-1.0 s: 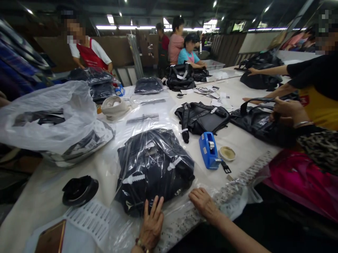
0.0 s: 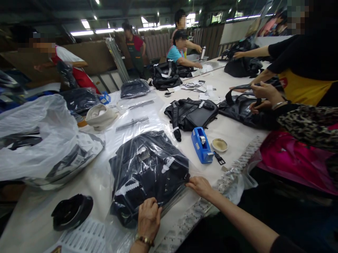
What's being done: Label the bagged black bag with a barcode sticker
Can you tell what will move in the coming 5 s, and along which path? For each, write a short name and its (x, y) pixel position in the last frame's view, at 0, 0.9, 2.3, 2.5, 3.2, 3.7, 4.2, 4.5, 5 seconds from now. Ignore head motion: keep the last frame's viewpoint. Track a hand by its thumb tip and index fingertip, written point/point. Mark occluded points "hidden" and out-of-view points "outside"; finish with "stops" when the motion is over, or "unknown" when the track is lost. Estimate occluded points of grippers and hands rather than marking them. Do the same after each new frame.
left hand: (157, 206)/(158, 209) (171, 199)/(174, 202) (171, 196)/(179, 189) (172, 196)/(179, 189) (173, 196)/(180, 189) (175, 196)/(181, 188) (176, 196)/(179, 191) (176, 197)/(179, 190) (176, 198)/(177, 193)
right hand: (187, 184)/(189, 187) (186, 184)/(188, 186) (210, 148)/(211, 151) (208, 146)/(210, 151) (214, 163)/(214, 167) (193, 188)/(192, 194) (181, 181)/(182, 185) (181, 179)/(178, 177) (185, 190)/(181, 190)

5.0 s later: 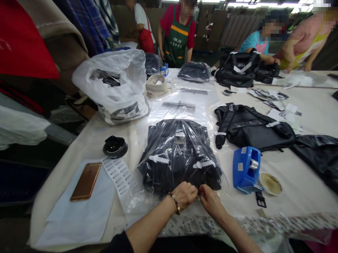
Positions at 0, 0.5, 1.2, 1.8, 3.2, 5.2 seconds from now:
left hand: (193, 197)/(195, 193) (140, 204)/(146, 201) (142, 195)/(143, 200) (133, 199)/(135, 201) (138, 200)/(134, 207) unknown
right hand: (204, 197)/(199, 194) (202, 197)/(200, 194) (200, 197)/(201, 194) (200, 197)/(200, 194) (200, 197)/(200, 194) (257, 175)/(256, 181)

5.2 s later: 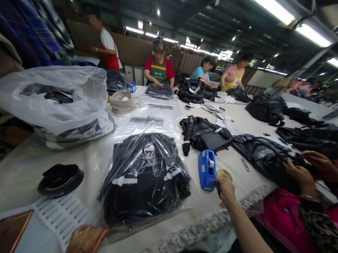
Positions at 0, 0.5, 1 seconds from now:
right hand: (215, 173)/(215, 178) (214, 193)/(216, 196) unknown

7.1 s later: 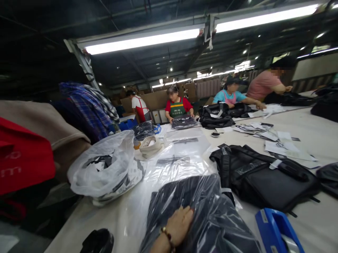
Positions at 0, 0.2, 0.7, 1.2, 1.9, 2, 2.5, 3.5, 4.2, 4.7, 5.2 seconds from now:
black bag in clear plastic wrap: (193, 218) (192, 224) (188, 243) outside outside outside outside outside outside outside (194, 251)

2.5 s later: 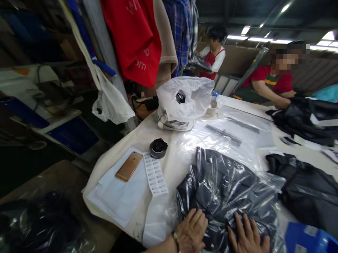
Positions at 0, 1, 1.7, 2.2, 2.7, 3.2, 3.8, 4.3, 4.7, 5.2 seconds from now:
black bag in clear plastic wrap: (231, 200) (222, 205) (224, 206) (228, 208) (229, 196) stops
small white barcode sticker: hidden hidden hidden hidden hidden (160, 187) (159, 185) (161, 184) (172, 188) (207, 204)
left hand: (208, 247)/(208, 223) (204, 240)/(208, 219) (201, 235)/(208, 221) (205, 244)/(208, 220) (157, 196)/(152, 191) (160, 197)/(163, 189) (160, 198)/(163, 191) (157, 182)/(160, 182) (153, 181)/(151, 182) (207, 198)/(203, 204)
right hand: (231, 232)/(232, 213) (242, 243)/(244, 224) outside/(244, 245) outside/(246, 251) (205, 223)/(201, 211) (160, 192)/(162, 185) (161, 189)/(161, 185) (165, 185)/(163, 186) (175, 191)/(175, 185) (209, 207)/(215, 198)

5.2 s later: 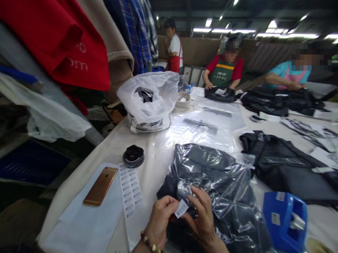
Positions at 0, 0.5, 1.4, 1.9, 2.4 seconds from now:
small white barcode sticker: (181, 209) (203, 167) (210, 171) stops
left hand: (180, 202)/(178, 209) (203, 164)/(200, 168) (210, 170)/(208, 171) stops
right hand: (184, 211)/(189, 199) (207, 198)/(199, 181) stops

